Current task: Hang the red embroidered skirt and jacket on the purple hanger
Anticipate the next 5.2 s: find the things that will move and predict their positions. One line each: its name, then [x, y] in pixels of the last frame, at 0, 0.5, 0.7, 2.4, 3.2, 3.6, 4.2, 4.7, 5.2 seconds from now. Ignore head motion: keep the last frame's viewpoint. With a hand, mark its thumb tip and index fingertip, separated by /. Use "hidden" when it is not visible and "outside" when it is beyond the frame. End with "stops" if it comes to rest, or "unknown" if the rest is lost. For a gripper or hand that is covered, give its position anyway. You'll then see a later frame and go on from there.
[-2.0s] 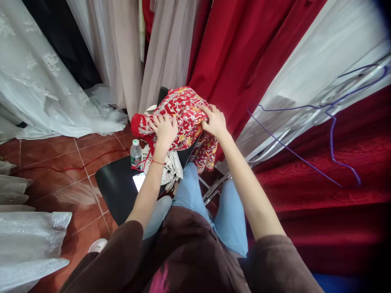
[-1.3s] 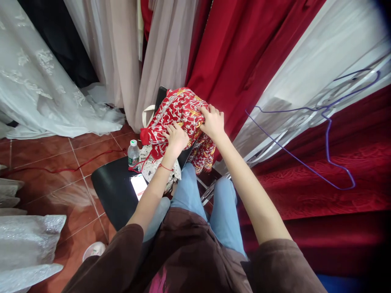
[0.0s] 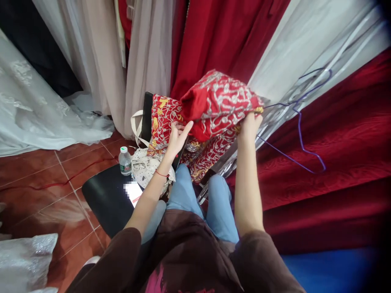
red embroidered skirt: [220, 107] [223, 171] [228, 186] [246, 207] [246, 205] [239, 197] [245, 183] stops
left hand: [189, 122]/[183, 122] [224, 165]/[225, 165] [234, 175]/[237, 177] [217, 198]/[213, 191] [232, 204]/[228, 192] [218, 166]/[217, 169] [243, 134]/[245, 135] [237, 134]/[237, 137] [234, 137]/[236, 139]
right hand: [249, 108]/[245, 109] [235, 182]/[237, 175] [240, 193]/[245, 178] [297, 205]/[290, 203] [294, 204]/[288, 202] [295, 197]/[289, 195] [313, 184]/[307, 182] [328, 169]/[321, 168] [327, 168]/[319, 169]

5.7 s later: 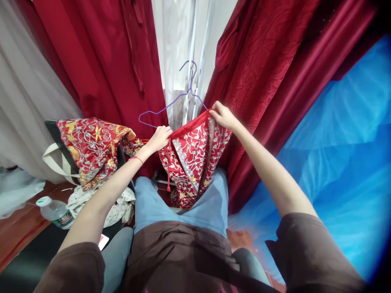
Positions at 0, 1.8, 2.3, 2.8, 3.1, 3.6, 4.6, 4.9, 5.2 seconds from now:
red embroidered skirt: [194, 159] [181, 159] [183, 156] [184, 158] [185, 159] [187, 159] [184, 157] [185, 156] [188, 155]
right hand: [208, 109]/[207, 110] [203, 117]/[203, 115] [208, 116]/[210, 112] [203, 125]/[207, 108] [189, 131]/[191, 116] [175, 125]/[168, 119] [166, 89]/[165, 88] [180, 153]/[180, 156] [167, 153]/[169, 157]

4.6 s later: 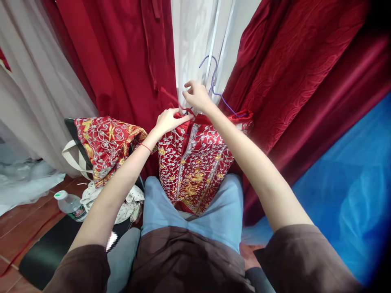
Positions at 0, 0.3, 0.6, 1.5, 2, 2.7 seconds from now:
red embroidered skirt: [197, 161] [198, 161] [201, 160] [203, 154] [203, 152] [199, 146]
left hand: [191, 116]/[183, 121] [192, 115]/[183, 123] [191, 113]/[183, 123] [176, 142]/[174, 144] [181, 154]/[181, 155] [177, 158]/[179, 160]
right hand: [182, 88]/[180, 86] [192, 157]/[192, 160] [178, 155]/[180, 160] [181, 154]/[181, 156] [183, 148]/[186, 153] [182, 121]/[179, 121]

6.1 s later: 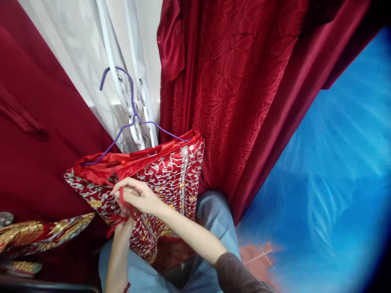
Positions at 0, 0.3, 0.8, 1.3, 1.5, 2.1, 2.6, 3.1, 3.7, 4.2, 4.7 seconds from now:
red embroidered skirt: [153, 187] [153, 195] stops
right hand: [116, 194]/[112, 193] [125, 184]/[119, 184] [128, 187]/[124, 186] [134, 177]/[132, 171] [137, 169]/[138, 175] [115, 195]/[117, 198] [113, 188]/[108, 196] [128, 187]/[132, 195] [121, 185]/[128, 195] [123, 189]/[131, 196] [138, 198]/[131, 190]

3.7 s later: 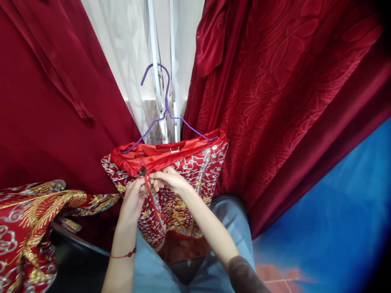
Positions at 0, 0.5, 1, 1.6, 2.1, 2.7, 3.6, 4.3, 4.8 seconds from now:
left hand: [148, 178]/[146, 184] [147, 181]/[141, 190] [148, 173]/[145, 181] [141, 175]/[143, 177] unknown
right hand: [147, 173]/[151, 183] [148, 177]/[153, 185] [159, 188]/[153, 180] [149, 170]/[150, 177] [159, 164]/[161, 170] [146, 171]/[141, 170] [161, 156]/[160, 157] [165, 155]/[164, 156] [169, 150]/[167, 148]

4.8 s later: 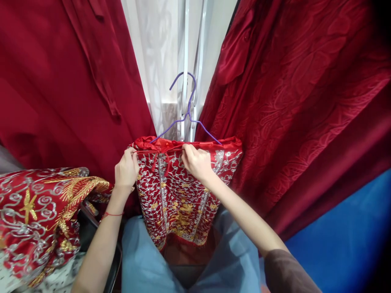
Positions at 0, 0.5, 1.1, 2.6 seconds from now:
red embroidered skirt: [183, 191] [182, 189] [186, 184] [199, 186]
red and gold embroidered jacket: [43, 218] [43, 218] [43, 218] [101, 194]
left hand: [134, 154]/[135, 152] [136, 154]/[142, 142] [138, 134]/[138, 130] [146, 180]/[157, 165]
right hand: [185, 151]/[183, 149] [224, 140]/[228, 137] [239, 138]/[237, 140] [154, 195]/[154, 160]

